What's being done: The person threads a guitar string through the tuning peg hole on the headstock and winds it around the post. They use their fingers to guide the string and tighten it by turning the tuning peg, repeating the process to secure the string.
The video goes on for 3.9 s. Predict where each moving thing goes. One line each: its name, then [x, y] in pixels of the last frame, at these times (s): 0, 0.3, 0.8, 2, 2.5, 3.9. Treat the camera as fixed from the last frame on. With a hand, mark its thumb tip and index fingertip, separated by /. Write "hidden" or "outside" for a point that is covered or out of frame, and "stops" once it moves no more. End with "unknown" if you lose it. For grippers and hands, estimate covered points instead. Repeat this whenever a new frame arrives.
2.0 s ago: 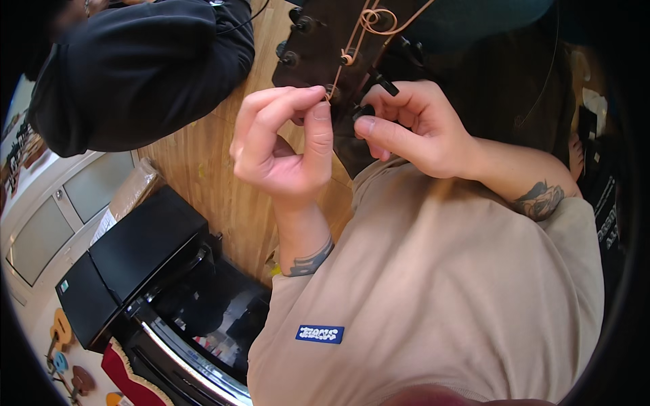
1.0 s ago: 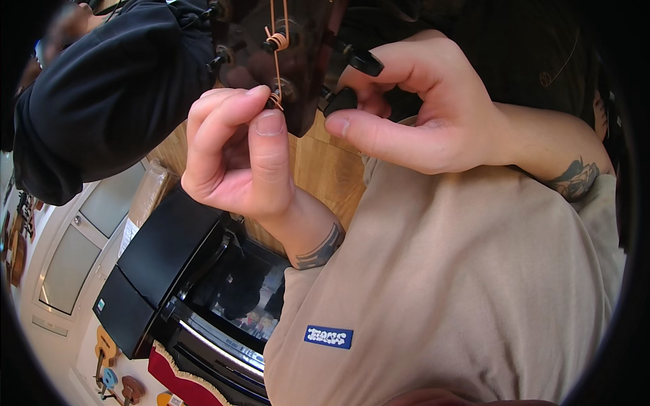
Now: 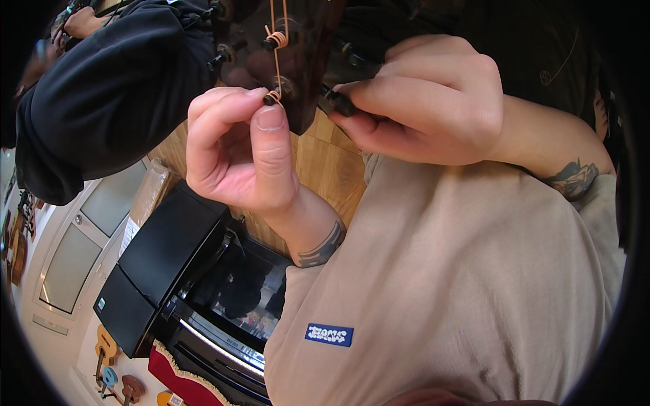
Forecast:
left hand: [262, 110]/[247, 95] [261, 112]/[247, 98] [260, 112]/[246, 98] [279, 106]/[246, 98] [260, 114]/[246, 100] [265, 113]/[250, 98]
right hand: [348, 109]/[358, 97] [350, 116]/[356, 103] [348, 97]/[340, 118] [341, 81]/[350, 141] [339, 82]/[352, 140] [339, 135]/[378, 109]

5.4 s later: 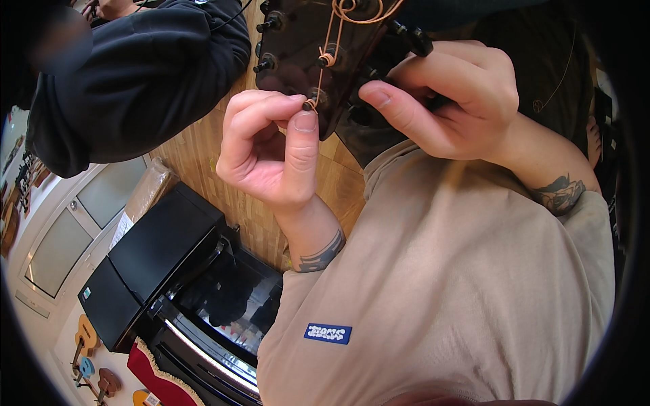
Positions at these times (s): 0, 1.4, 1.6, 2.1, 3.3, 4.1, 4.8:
left hand: [312, 108]/[291, 98] [247, 50]/[260, 25] [247, 50]/[261, 26] [248, 38]/[270, 25] [248, 41]/[270, 24] [261, 48]/[260, 35] [252, 52]/[263, 21]
right hand: [371, 90]/[398, 86] [371, 127]/[391, 105] [370, 133]/[397, 110] [362, 135]/[405, 113] [363, 133]/[414, 115] [363, 134]/[406, 114] [364, 135]/[400, 113]

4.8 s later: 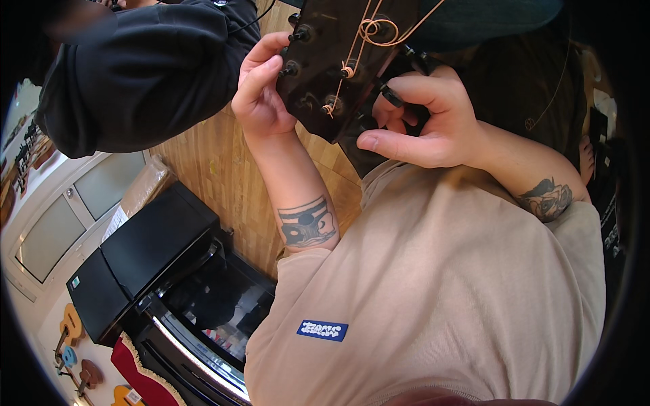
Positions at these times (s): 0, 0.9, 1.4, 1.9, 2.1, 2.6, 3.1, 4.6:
right hand: [368, 144]/[401, 126] [367, 144]/[397, 129] [369, 133]/[384, 119] stops

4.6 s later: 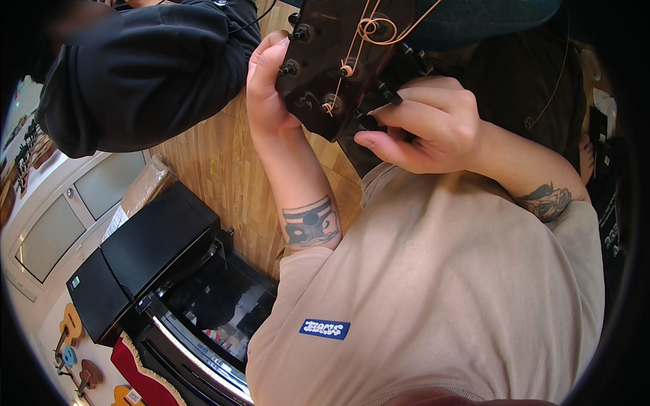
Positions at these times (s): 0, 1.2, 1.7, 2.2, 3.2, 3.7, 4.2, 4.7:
left hand: [281, 39]/[288, 49] [259, 43]/[283, 34] [274, 33]/[296, 38] [275, 43]/[283, 58] [273, 39]/[294, 35] [259, 55]/[279, 39] [256, 49]/[292, 39] [269, 51]/[306, 28]
right hand: [370, 132]/[381, 115] [368, 136]/[386, 120] [362, 146]/[389, 126] unknown

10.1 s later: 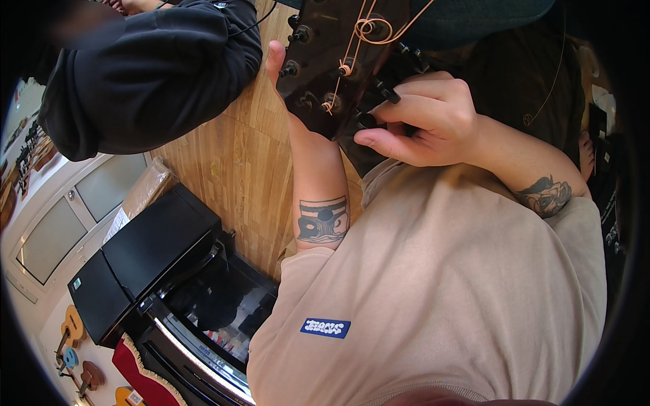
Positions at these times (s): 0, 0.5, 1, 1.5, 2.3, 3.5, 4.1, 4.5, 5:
right hand: [362, 142]/[387, 124] [362, 138]/[387, 147] [371, 138]/[389, 138] [388, 125]/[370, 132] [381, 129]/[384, 119] [384, 127]/[385, 119] [387, 130]/[369, 123] [374, 135]/[391, 150] [368, 123]/[374, 150]

